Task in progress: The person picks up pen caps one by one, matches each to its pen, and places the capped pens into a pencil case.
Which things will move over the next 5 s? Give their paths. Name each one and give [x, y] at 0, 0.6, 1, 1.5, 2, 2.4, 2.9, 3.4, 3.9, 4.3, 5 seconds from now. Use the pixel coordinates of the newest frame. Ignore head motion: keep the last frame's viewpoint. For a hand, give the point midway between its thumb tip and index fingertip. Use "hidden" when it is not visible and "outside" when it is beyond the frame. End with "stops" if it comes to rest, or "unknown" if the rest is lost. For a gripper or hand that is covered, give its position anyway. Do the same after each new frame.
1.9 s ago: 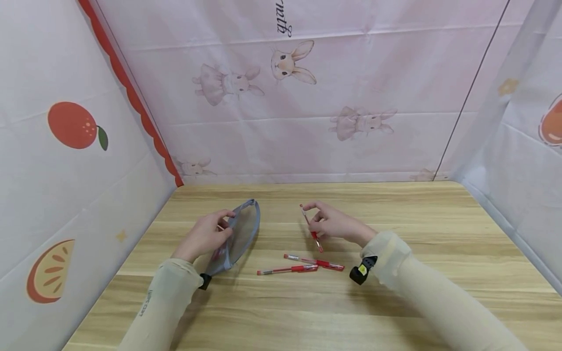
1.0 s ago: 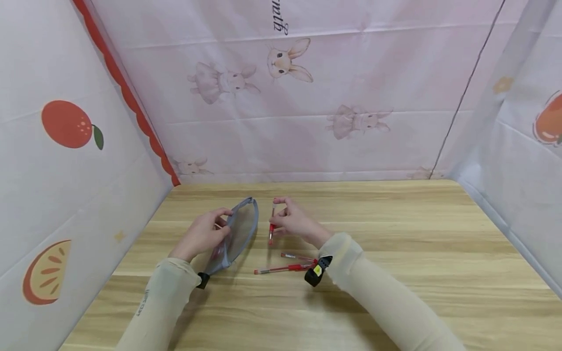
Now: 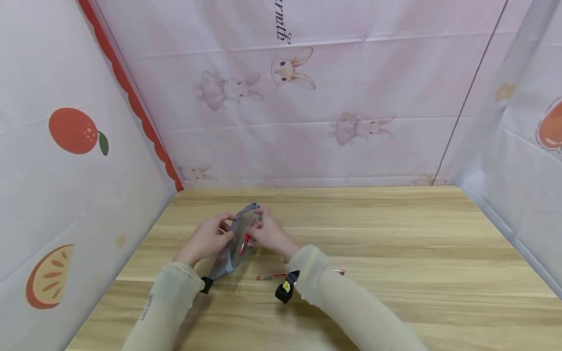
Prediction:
red capped gel pen: [338, 271] [338, 271] [338, 271] [338, 271] [338, 271] [338, 271] [338, 271] [338, 271] [338, 271] [338, 271] [315, 263]
right hand: [246, 221] [242, 222] [241, 225] [244, 229] [252, 234] [263, 236] [279, 241] [291, 246] [299, 255] [301, 258] [301, 260]

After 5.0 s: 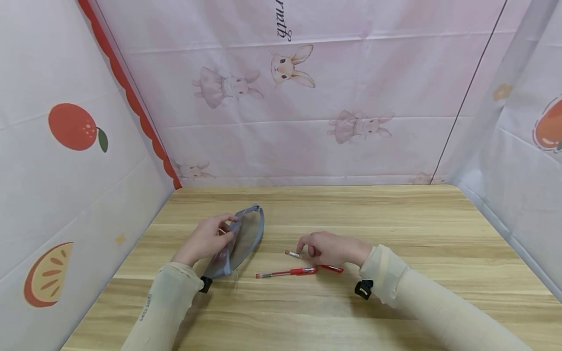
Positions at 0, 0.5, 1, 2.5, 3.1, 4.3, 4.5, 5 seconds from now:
red capped gel pen: [313, 261] [313, 257] [308, 253] [296, 234] [277, 229] [254, 233] [247, 236] [240, 238]
right hand: [300, 258] [301, 253] [302, 249] [289, 223] [273, 217] [253, 219] [250, 219] [250, 223]

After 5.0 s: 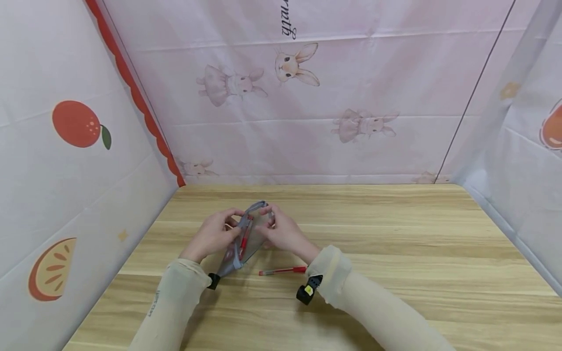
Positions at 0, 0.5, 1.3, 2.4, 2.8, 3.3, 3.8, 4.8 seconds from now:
red capped gel pen: [288, 270] [288, 270] [288, 270] [289, 272] [289, 271] [290, 270] [294, 268] [296, 244]
right hand: [254, 222] [260, 235] [280, 256] [285, 272] [284, 271] [284, 271] [289, 269] [288, 235]

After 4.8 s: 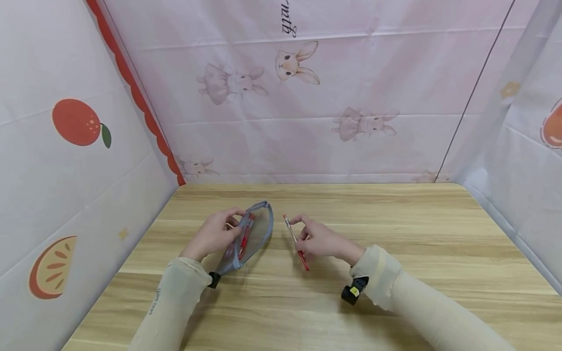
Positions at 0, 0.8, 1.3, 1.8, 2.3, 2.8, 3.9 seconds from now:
blue-gray mesh pencil case: [248, 238] [248, 238] [248, 238] [247, 238] [247, 238] [252, 240] [284, 254]
red capped gel pen: [297, 243] [281, 236] [268, 233] [260, 233] [250, 237] [252, 239] hidden
left hand: [241, 222] [242, 222] [243, 222] [243, 221] [243, 221] [246, 221] [287, 238]
right hand: [288, 234] [275, 226] [264, 222] [257, 221] [256, 222] [274, 221] [322, 228]

